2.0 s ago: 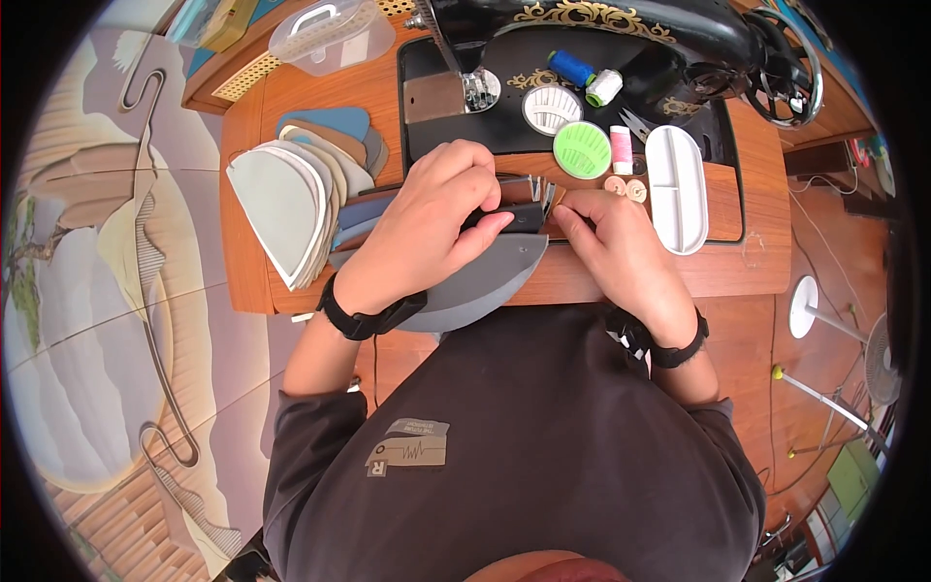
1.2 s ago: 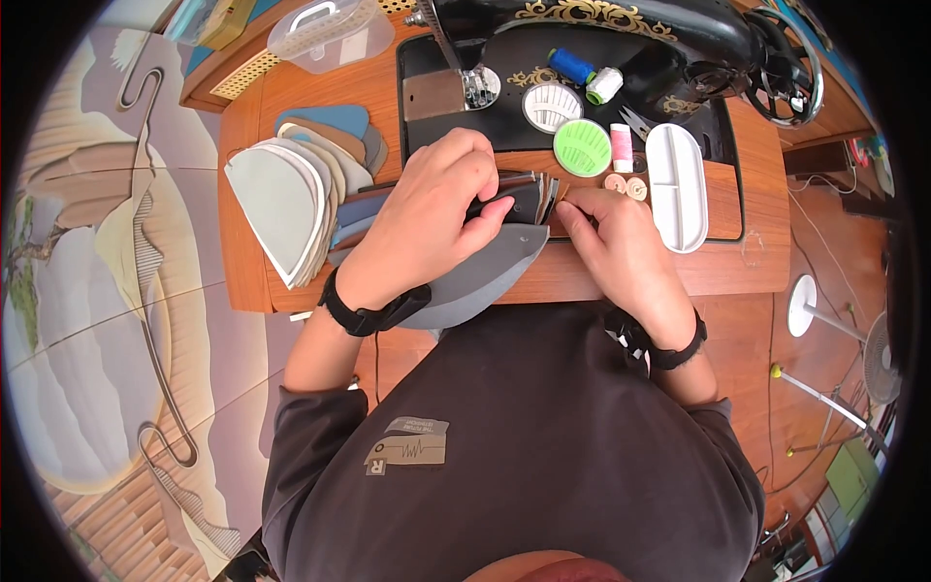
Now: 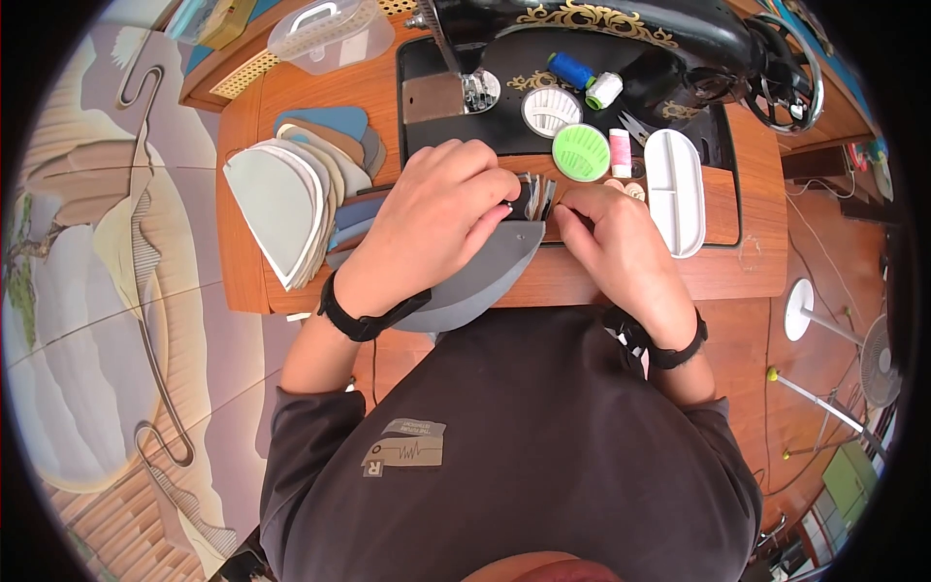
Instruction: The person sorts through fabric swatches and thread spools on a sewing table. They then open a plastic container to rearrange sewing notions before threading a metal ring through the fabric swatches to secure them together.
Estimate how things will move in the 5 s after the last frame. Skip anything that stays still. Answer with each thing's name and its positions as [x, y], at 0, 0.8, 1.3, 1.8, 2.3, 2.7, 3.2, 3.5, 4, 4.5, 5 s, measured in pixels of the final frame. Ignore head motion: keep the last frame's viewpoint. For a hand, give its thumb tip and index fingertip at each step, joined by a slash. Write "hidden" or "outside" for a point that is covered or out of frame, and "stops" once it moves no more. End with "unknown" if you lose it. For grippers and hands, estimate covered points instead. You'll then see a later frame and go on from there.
dark grey fabric swatch bundle: [477, 262] [487, 261] [472, 262] [470, 270] [453, 265] [447, 267] [440, 274] [426, 275] [452, 215] [530, 247] [543, 260]
left hand: [498, 212]/[505, 197] [490, 244]/[492, 220] [493, 212]/[491, 190] [499, 221]/[494, 204] [495, 216]/[506, 156] [483, 243]/[509, 189] [468, 275]/[517, 210] [456, 267]/[497, 195] [468, 217]/[445, 105] [305, 148]/[269, 103] [246, 162]/[256, 163]
right hand: [564, 210]/[572, 216] [559, 206]/[565, 214] [558, 210]/[564, 215] [559, 207]/[572, 218] [558, 213]/[567, 210] [552, 229]/[553, 217] [537, 215]/[530, 210] [551, 199]/[545, 184] [498, 295]/[547, 125] [555, 249]/[586, 135] [594, 259]/[610, 135]

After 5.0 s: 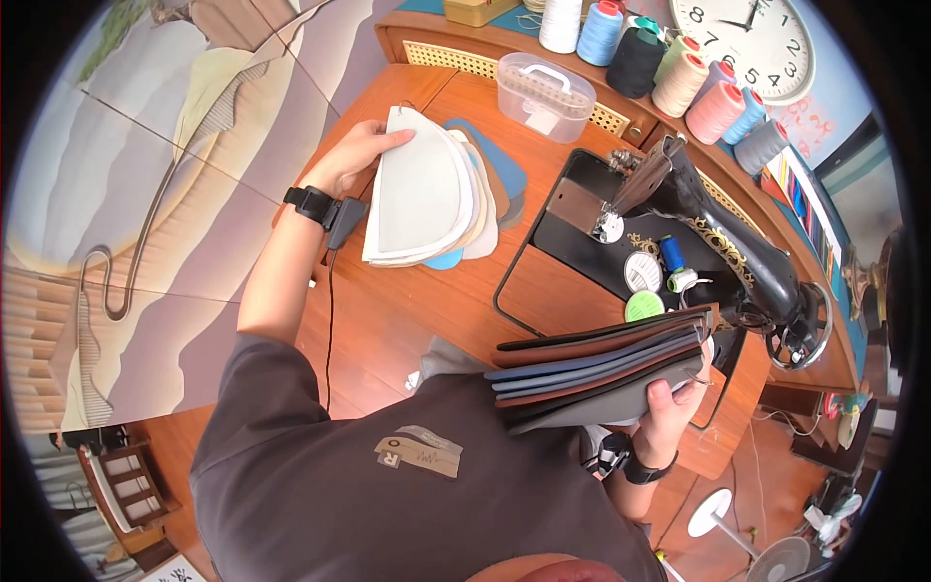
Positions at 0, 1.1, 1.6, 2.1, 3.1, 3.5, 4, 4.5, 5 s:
dark grey fabric swatch bundle: [604, 372] [604, 377] [604, 382] [600, 363] [671, 278] stops
white and beige fabric swatch bundle: [417, 192] [366, 199] [382, 190] stops
blue-topped triangular swatch stack: [487, 189] [487, 189] [455, 210] [455, 240] [564, 320] [559, 306] [573, 331] [570, 335] [587, 339]
left hand: [412, 132]/[407, 136] [406, 123]/[405, 84] [474, 176]/[469, 144] [408, 224]/[422, 163] [587, 329]/[608, 263] [548, 315]/[571, 255] [570, 329]/[590, 288] [579, 333]/[591, 290] [583, 317]/[609, 258]
right hand: [652, 387]/[687, 320] [650, 393]/[685, 324] [649, 401]/[686, 331] [653, 343]/[672, 307] [580, 344]/[623, 294] [599, 307]/[631, 259] [622, 324]/[656, 285] [621, 314]/[656, 280] [642, 317]/[654, 304]

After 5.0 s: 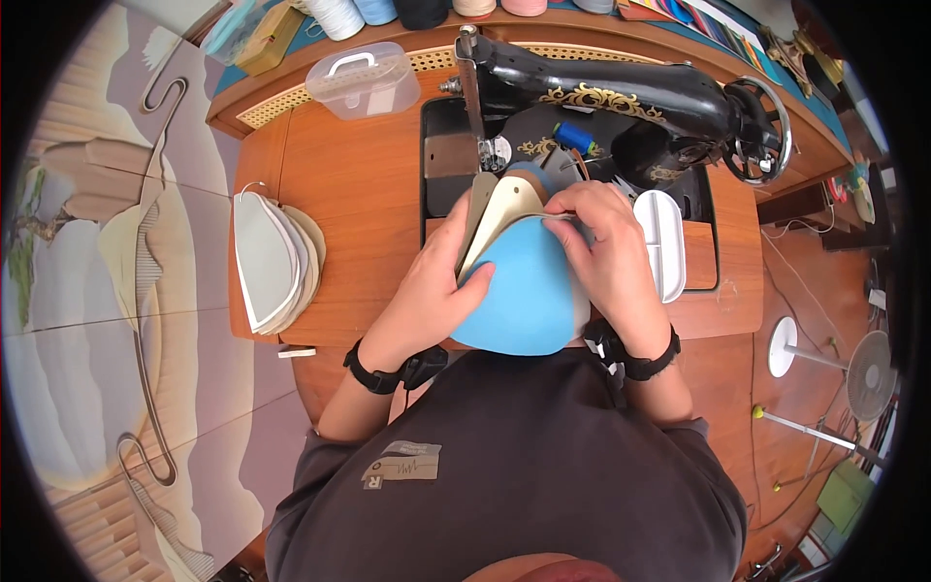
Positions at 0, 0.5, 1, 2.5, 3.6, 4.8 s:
blue-topped triangular swatch stack: [521, 276] [529, 282] [536, 283] [541, 282] stops
left hand: [492, 263]/[482, 191] [501, 251]/[506, 221] [503, 227]/[505, 187] [521, 225]/[519, 211] [512, 217]/[513, 193] [522, 204]/[521, 200]

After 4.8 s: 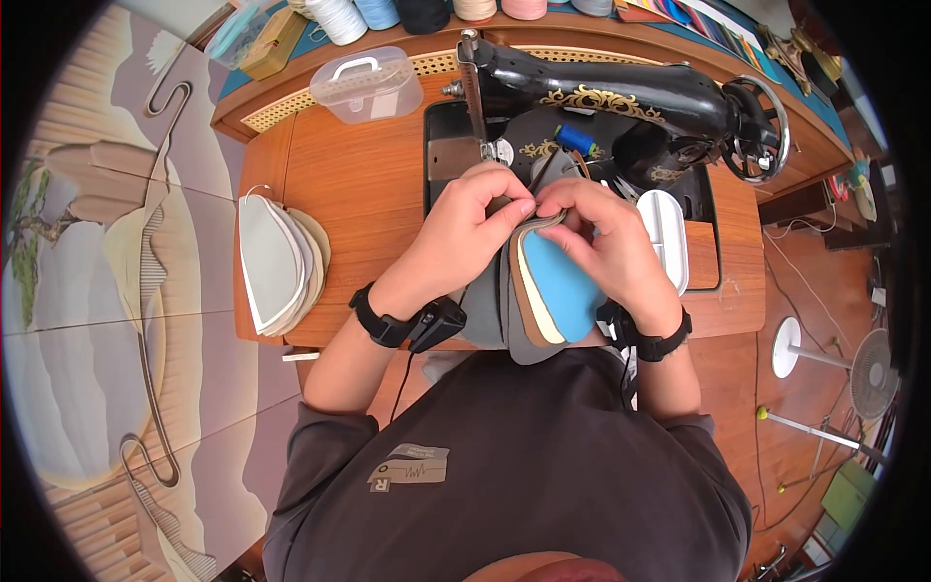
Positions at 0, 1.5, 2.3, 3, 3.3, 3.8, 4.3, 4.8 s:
blue-topped triangular swatch stack: [550, 285] [522, 255] [534, 274] [526, 246] [524, 257] [535, 250] [532, 255] [527, 257]
left hand: [524, 205]/[523, 201] [526, 258]/[513, 210] [546, 306]/[517, 261] [516, 273]/[504, 223] [515, 280]/[501, 227] [517, 259]/[496, 186] [528, 265]/[510, 190] [524, 260]/[499, 216]
right hand: [550, 233]/[548, 211] [536, 272]/[545, 222] [555, 267]/[556, 222] [542, 274]/[556, 205] [534, 270]/[544, 220] [546, 260]/[544, 220] [538, 252]/[537, 227] [538, 266]/[536, 226]

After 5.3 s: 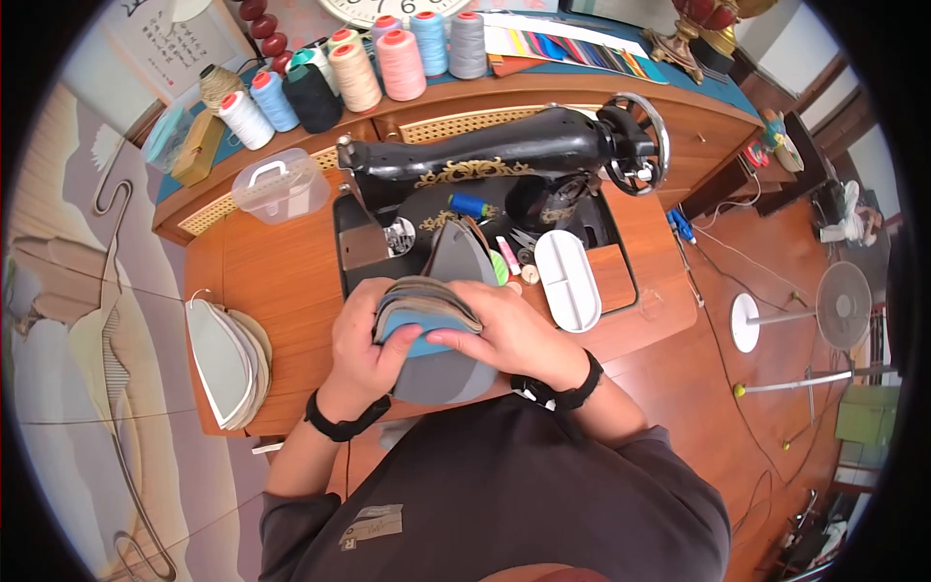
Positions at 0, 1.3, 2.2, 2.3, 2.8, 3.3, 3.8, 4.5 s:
blue-topped triangular swatch stack: [425, 320] [444, 344] [455, 347] [450, 345] [454, 354] [450, 359] [444, 355] [449, 342]
left hand: [423, 326]/[403, 289] [434, 325]/[431, 294] [442, 336]/[437, 297] [440, 335]/[435, 301] [437, 315]/[435, 295] [442, 313]/[439, 293] [445, 308]/[439, 290] [453, 314]/[446, 275]
right hand: [432, 341]/[433, 299] [457, 306]/[451, 275] [467, 295]/[460, 273] [468, 298]/[462, 275] [453, 309]/[445, 284] [466, 310]/[468, 299] [466, 299]/[464, 285] [472, 297]/[477, 274]

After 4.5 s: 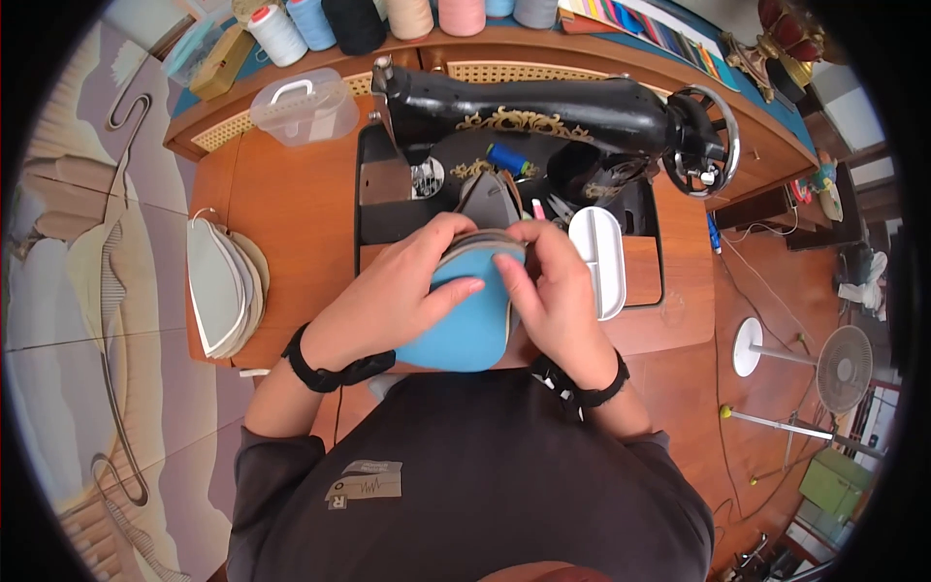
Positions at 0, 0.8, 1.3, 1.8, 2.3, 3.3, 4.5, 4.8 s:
blue-topped triangular swatch stack: [463, 308] [457, 314] [461, 315] [475, 319] [361, 289] [334, 260] [334, 277] [334, 277]
metal binder ring: hidden hidden hidden hidden hidden hidden [573, 273] [545, 272]
left hand: [474, 280]/[474, 233] [466, 275]/[468, 243] [463, 273]/[468, 245] [459, 279]/[466, 249] [316, 242]/[325, 228] [299, 241]/[289, 224] [535, 295]/[552, 267] [505, 284]/[520, 278]
right hand: [498, 264]/[508, 239] [486, 268]/[493, 238] [485, 271]/[489, 240] [489, 282]/[493, 251] [761, 158]/[758, 171] [707, 50]/[702, 49] [582, 300]/[583, 285] [583, 294]/[577, 264]

